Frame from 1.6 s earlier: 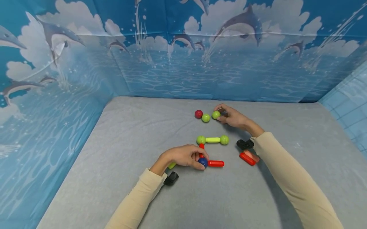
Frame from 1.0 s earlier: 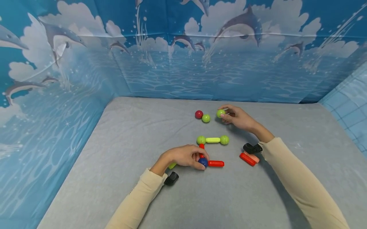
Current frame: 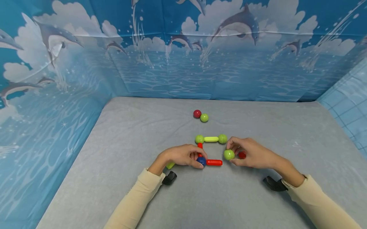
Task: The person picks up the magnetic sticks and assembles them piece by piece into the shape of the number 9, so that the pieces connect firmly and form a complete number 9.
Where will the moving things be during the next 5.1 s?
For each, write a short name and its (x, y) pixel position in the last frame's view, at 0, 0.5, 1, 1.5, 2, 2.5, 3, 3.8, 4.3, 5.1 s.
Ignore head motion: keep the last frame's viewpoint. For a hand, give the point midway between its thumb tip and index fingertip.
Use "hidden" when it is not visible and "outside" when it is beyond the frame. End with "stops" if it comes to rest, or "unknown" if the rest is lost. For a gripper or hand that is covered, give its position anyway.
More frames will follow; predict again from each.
green magnetic ball: (229, 155) (227, 163) (225, 160) stops
pink magnetic stick: (250, 155) (250, 155) (250, 155) (250, 155) (248, 154) (243, 148) (235, 144) (225, 147) stops
right hand: (234, 156) (232, 164) (237, 158) (249, 151) (250, 152) (245, 148) (240, 142) (230, 144) (231, 139) (229, 139)

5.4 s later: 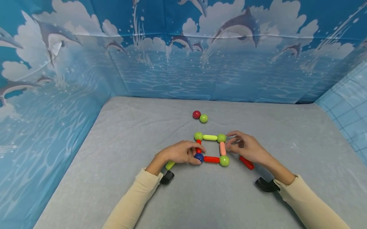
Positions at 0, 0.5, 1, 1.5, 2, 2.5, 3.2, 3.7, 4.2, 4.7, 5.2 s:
red magnetic stick: (247, 163) (247, 163) (246, 163) (247, 163) (245, 163) (237, 174) (228, 174) stops
right hand: (231, 141) (243, 152) (250, 161) (249, 164) (248, 162) (239, 174) (233, 176) (230, 176) (232, 163) (222, 140) (215, 123)

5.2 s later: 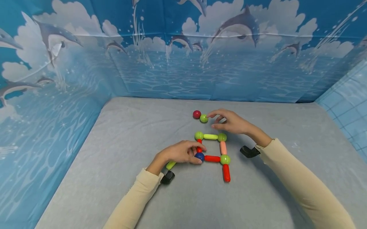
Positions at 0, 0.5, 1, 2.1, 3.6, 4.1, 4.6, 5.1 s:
green magnetic ball: (204, 118) (204, 119) (207, 120) (228, 150) (228, 181) stops
left hand: (209, 157) (209, 158) (210, 157) (209, 157) (210, 151) (208, 150) (191, 157) (181, 164)
right hand: (215, 122) (210, 119) (212, 121) (232, 152) (230, 180) (232, 158) (230, 156) (229, 154)

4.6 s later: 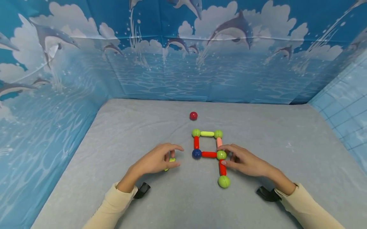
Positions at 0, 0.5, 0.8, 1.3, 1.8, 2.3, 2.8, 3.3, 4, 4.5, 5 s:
lime magnetic stick: (170, 164) (169, 164) (171, 164) (178, 163) (195, 168) (207, 176) (211, 180) stops
left hand: (188, 158) (177, 165) (177, 166) (184, 165) (200, 169) (211, 177) (215, 181) (214, 180) (206, 164) (196, 129) (198, 113)
right hand: (226, 157) (225, 155) (225, 155) (225, 155) (225, 155) (225, 155) (227, 158) (226, 179) (226, 182) stops

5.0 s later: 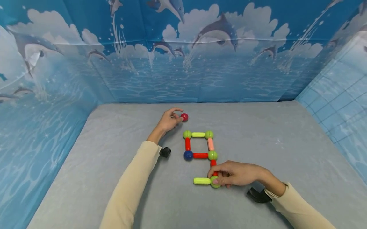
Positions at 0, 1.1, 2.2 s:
dark red magnetic ball: (184, 118) (184, 119) (182, 174)
left hand: (189, 115) (190, 119) (193, 177)

